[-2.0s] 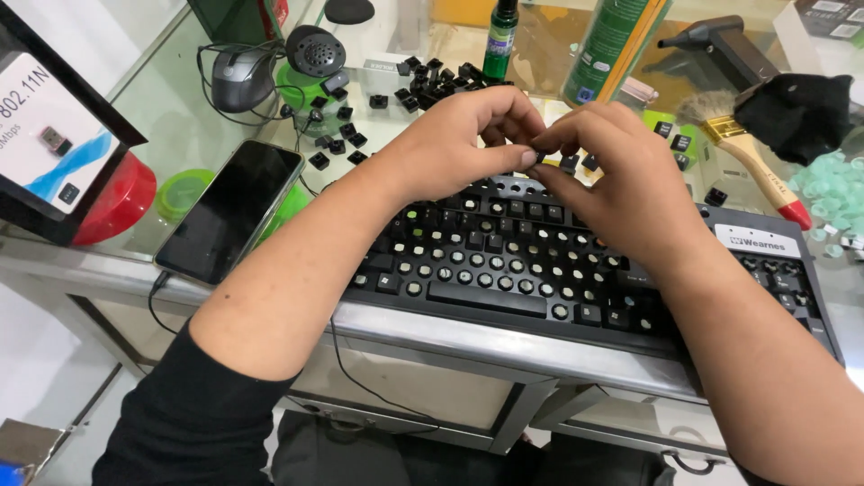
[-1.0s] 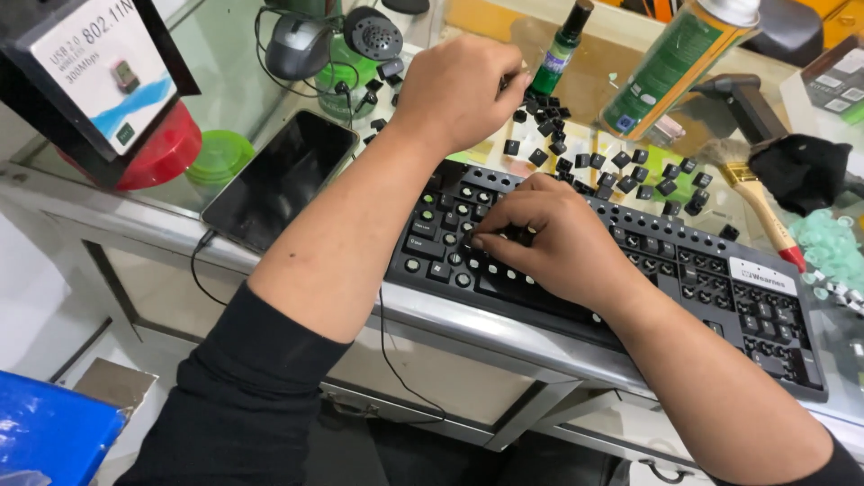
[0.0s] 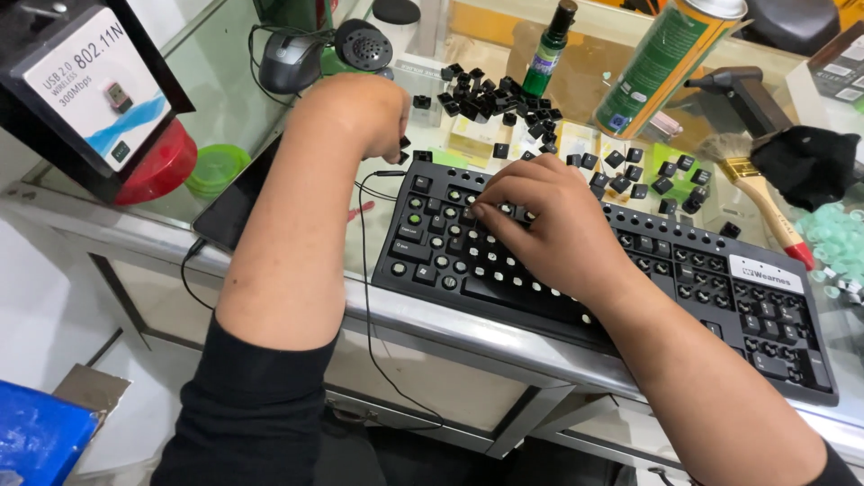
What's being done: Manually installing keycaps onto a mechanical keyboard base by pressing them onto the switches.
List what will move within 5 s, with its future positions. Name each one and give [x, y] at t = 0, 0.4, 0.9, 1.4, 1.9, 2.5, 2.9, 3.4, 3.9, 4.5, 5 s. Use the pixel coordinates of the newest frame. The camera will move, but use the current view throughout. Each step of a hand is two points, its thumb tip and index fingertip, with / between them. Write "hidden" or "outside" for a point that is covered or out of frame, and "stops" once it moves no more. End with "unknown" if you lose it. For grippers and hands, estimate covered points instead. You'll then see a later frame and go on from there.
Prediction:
black keycap: [473, 212] [478, 213] [497, 230] [497, 230] [497, 230] [497, 230] [497, 230] [497, 230] hidden hidden hidden
black keycap: [404, 142] [445, 147] [524, 158] [565, 150] [768, 346] [727, 353] [731, 352] [729, 351] [724, 350] [724, 349] hidden
left hand: [391, 159]/[392, 143] [400, 145]/[404, 151] [529, 140]/[523, 168] [530, 124]/[517, 146] [508, 137]/[500, 147] [501, 139]/[492, 151] [501, 136]/[489, 148] [502, 135]/[488, 147] [502, 120]/[482, 141] [443, 132]/[433, 134] [498, 129]/[500, 129]
right hand: [476, 209]/[479, 213] [480, 208]/[484, 215] [514, 173]/[540, 152] [569, 159]/[582, 142] [776, 357]/[778, 327] [734, 368]/[726, 334] [741, 365]/[743, 357] [738, 363]/[739, 361] [744, 364]/[741, 361] [743, 368]/[736, 361] [695, 262]/[694, 254]

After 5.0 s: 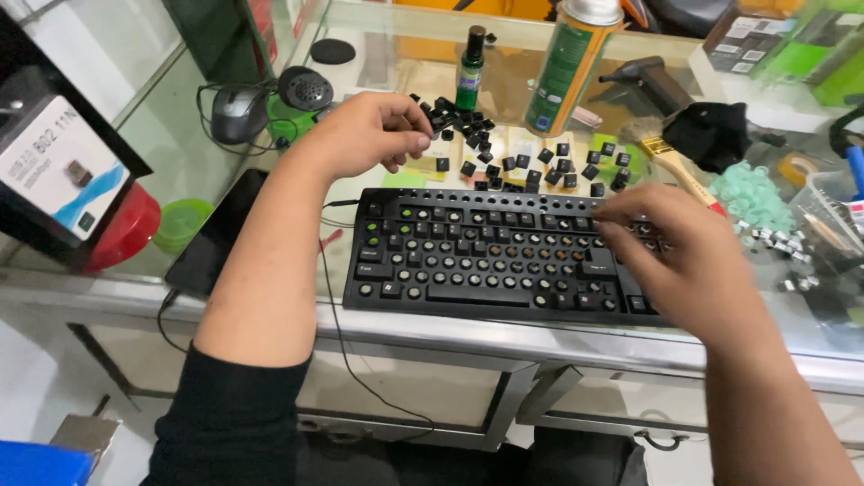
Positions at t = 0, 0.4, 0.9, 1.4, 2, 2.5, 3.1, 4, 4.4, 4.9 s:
black keycap: hidden [466, 148] [486, 166] [485, 167] [539, 298] stops
left hand: [424, 143]/[427, 142] [455, 133]/[485, 113] [476, 161]/[495, 149] [464, 156]/[479, 147] [437, 127]/[429, 154] [435, 137]/[430, 156] [432, 138]/[424, 157] [429, 137]/[424, 155] [433, 139]/[425, 158] [423, 144]/[439, 143]
right hand: [603, 228]/[601, 222] [473, 174]/[486, 136] [479, 178]/[490, 160] [494, 181]/[499, 166] [541, 310]/[537, 293] [551, 307]/[545, 299] [550, 306]/[551, 304] [548, 309]/[549, 310] [549, 304]/[548, 307] [556, 306]/[547, 304]

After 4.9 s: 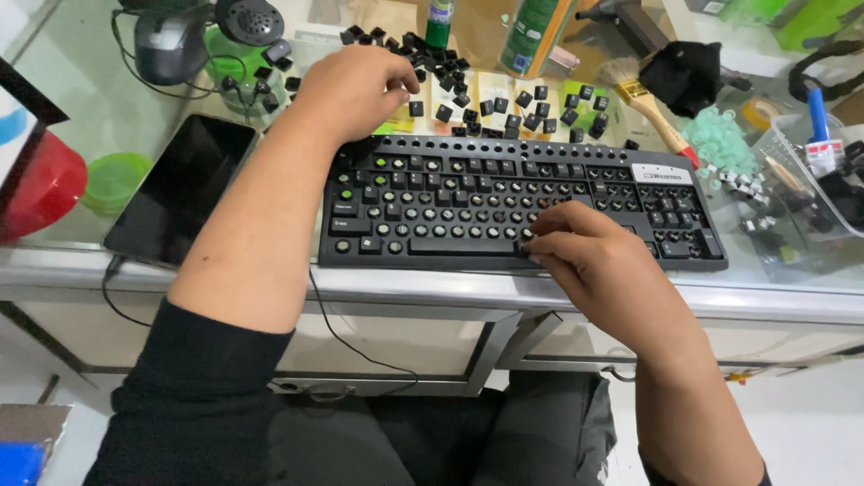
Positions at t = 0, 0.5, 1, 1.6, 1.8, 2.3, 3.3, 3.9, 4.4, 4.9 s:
black keycap: hidden [327, 67] [332, 48] [406, 62] [464, 80] [474, 80] [471, 70] [462, 78] [420, 150] [390, 207]
left hand: [393, 84]/[410, 84] [318, 71]/[326, 64] [321, 46]/[334, 59] [398, 67]/[397, 68] [452, 70]/[458, 66] [461, 78]/[462, 73] [456, 79]/[469, 53] [464, 99]/[452, 63] [392, 66]/outside [396, 74]/[406, 22]
right hand: [542, 254]/[532, 252] [502, 87]/[497, 88] [478, 105]/[466, 102] [465, 112]/[460, 93] [462, 110]/[485, 71] [473, 96]/[494, 74] [486, 75]/[489, 56] [475, 82]/[480, 74] [432, 149]/[423, 144] [413, 208]/[395, 212]

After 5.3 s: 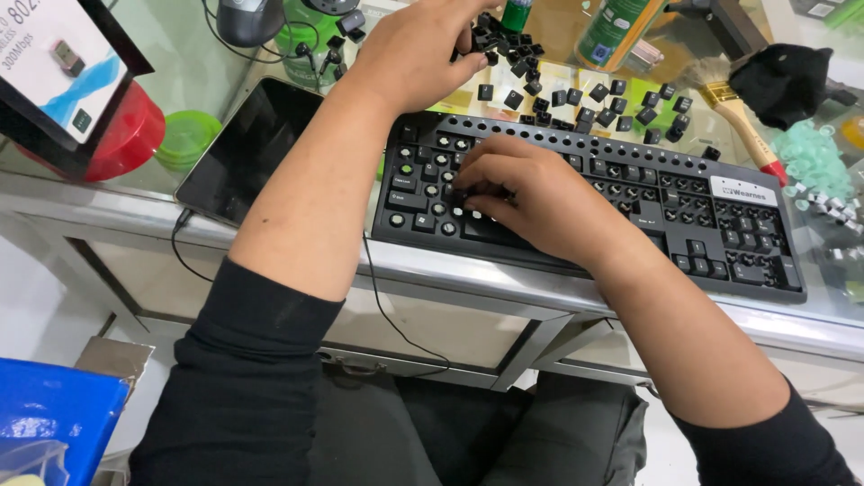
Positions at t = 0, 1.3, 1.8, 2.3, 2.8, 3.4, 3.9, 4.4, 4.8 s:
black keycap: [458, 197] [450, 225] stops
black keycap: hidden hidden hidden [442, 70] [513, 96] [541, 89] [568, 171] [568, 173] [565, 180]
left hand: [475, 57]/[506, 1] [411, 36]/[400, 41] [392, 44]/[385, 40] [436, 66]/[439, 70] [508, 88]/[517, 79] [505, 86]/[496, 86] [485, 78]/[477, 84] [467, 55]/[461, 67] [380, 8]/[383, 8]
right hand: [469, 202]/[458, 190] [454, 230]/[464, 230] [455, 216]/[464, 223] [528, 104]/[528, 123] [515, 108]/[530, 90] [547, 102]/[546, 88] [576, 177]/[569, 168] [576, 186]/[573, 181] [577, 188]/[571, 184]

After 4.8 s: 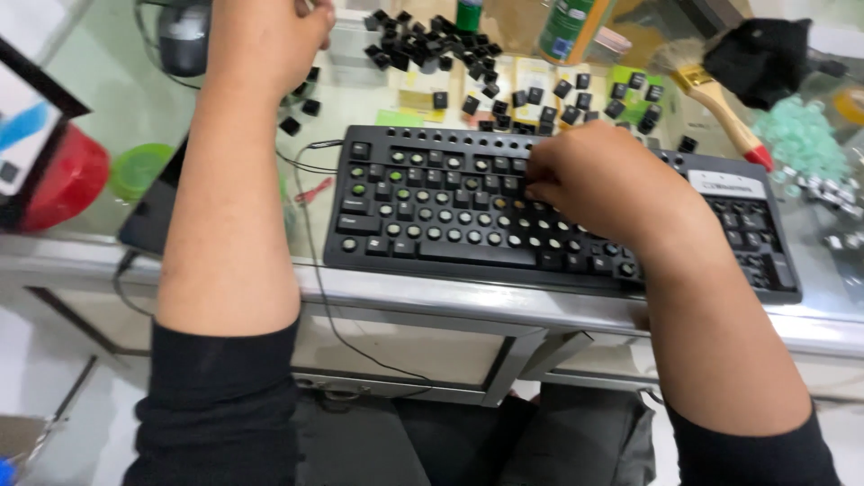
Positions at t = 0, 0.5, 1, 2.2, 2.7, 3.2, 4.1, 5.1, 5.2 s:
black keycap: hidden hidden [497, 100] [701, 109] [704, 121] [706, 133] [699, 131] [658, 112] [658, 112]
left hand: [320, 20]/[323, 20] [322, 65]/[334, 69] [486, 100]/[498, 85] [378, 19]/[381, 29] [365, 17]/[367, 27] [369, 20]/[368, 26] [377, 24]/[375, 30] [478, 121]/[493, 128] [478, 124]/[492, 130]
right hand: [539, 191]/[534, 187] [543, 128]/[548, 140] [496, 136]/[519, 111] [705, 121]/[710, 105] [666, 135]/[723, 147] [718, 132]/[709, 132] [713, 116]/[714, 106] [676, 109]/[676, 105] [678, 105]/[675, 102]

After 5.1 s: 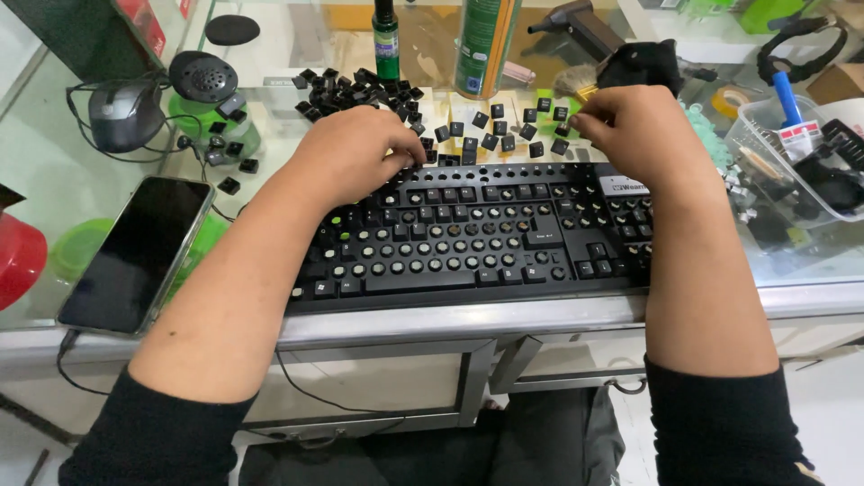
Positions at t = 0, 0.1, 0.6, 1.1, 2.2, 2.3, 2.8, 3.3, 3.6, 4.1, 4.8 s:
black keycap: hidden hidden hidden [408, 138] [423, 118] [424, 120] [565, 110] [586, 150] [587, 133] stops
black keycap: hidden hidden hidden hidden hidden hidden hidden [430, 159] [430, 157] [418, 156] [400, 138]
left hand: [403, 159]/[419, 164] [404, 162]/[419, 165] [401, 161]/[402, 156] [397, 152]/[405, 147] [416, 131]/[416, 110] [419, 134]/[417, 114] [379, 115]/[388, 71] [384, 124]/[395, 103] [417, 150]/[439, 153] [415, 164]/[419, 163] [392, 129]/[404, 125]
right hand: [577, 127]/[577, 123] [576, 123]/[575, 121] [506, 135]/[506, 135] [450, 138]/[446, 132] [435, 130]/[422, 85] [432, 133]/[432, 104] [572, 115]/[573, 100] [585, 151]/[586, 153] [585, 131]/[585, 132] [449, 158]/[443, 155] [438, 159]/[428, 152]

